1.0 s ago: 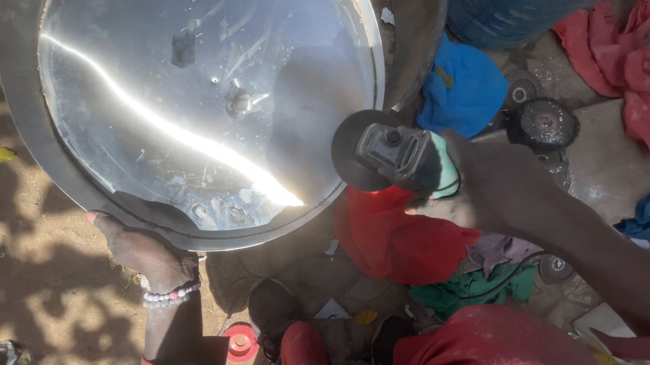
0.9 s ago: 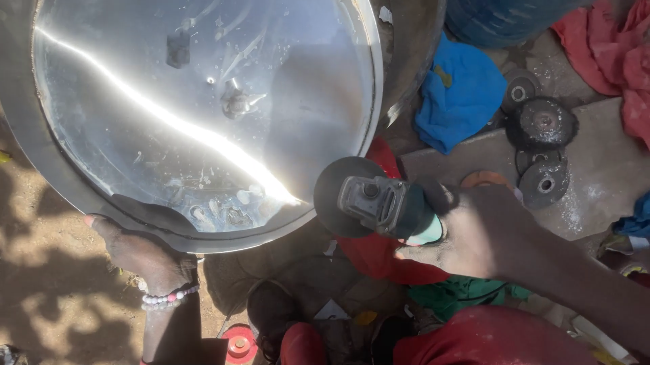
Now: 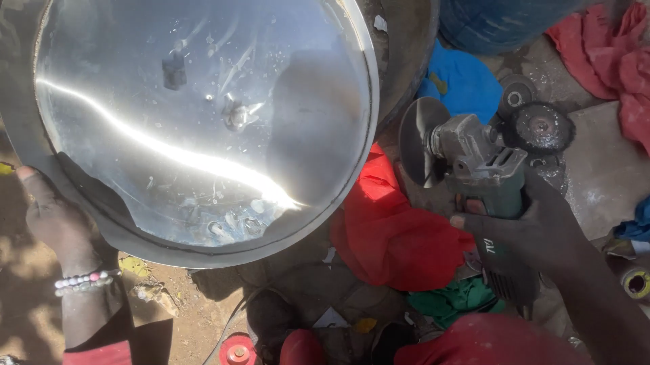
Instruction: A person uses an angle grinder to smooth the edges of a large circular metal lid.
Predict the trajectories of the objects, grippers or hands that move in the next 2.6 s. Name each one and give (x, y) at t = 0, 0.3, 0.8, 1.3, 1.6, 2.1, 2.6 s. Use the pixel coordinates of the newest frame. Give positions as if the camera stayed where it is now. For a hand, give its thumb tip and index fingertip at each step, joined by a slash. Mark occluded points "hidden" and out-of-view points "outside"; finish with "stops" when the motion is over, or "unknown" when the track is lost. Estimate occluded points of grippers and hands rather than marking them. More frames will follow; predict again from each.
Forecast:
large circular metal lid: (188, 93) (197, 109) (189, 106) (189, 110) (194, 108) stops
green angle grinder: (479, 182) (462, 187) (426, 105) (423, 159) (409, 216) (418, 215) (502, 188)
left hand: (24, 170)/(67, 197) (83, 234)/(113, 225) (79, 238)/(111, 232) (76, 238)/(115, 224) (81, 236)/(114, 226) (80, 238)/(100, 218) (81, 238)/(115, 233)
right hand: (456, 220)/(477, 172) (445, 232)/(462, 177) (418, 161)/(457, 104) (421, 217)/(452, 151) (417, 266)/(428, 195) (416, 269)/(427, 212) (478, 219)/(486, 195)

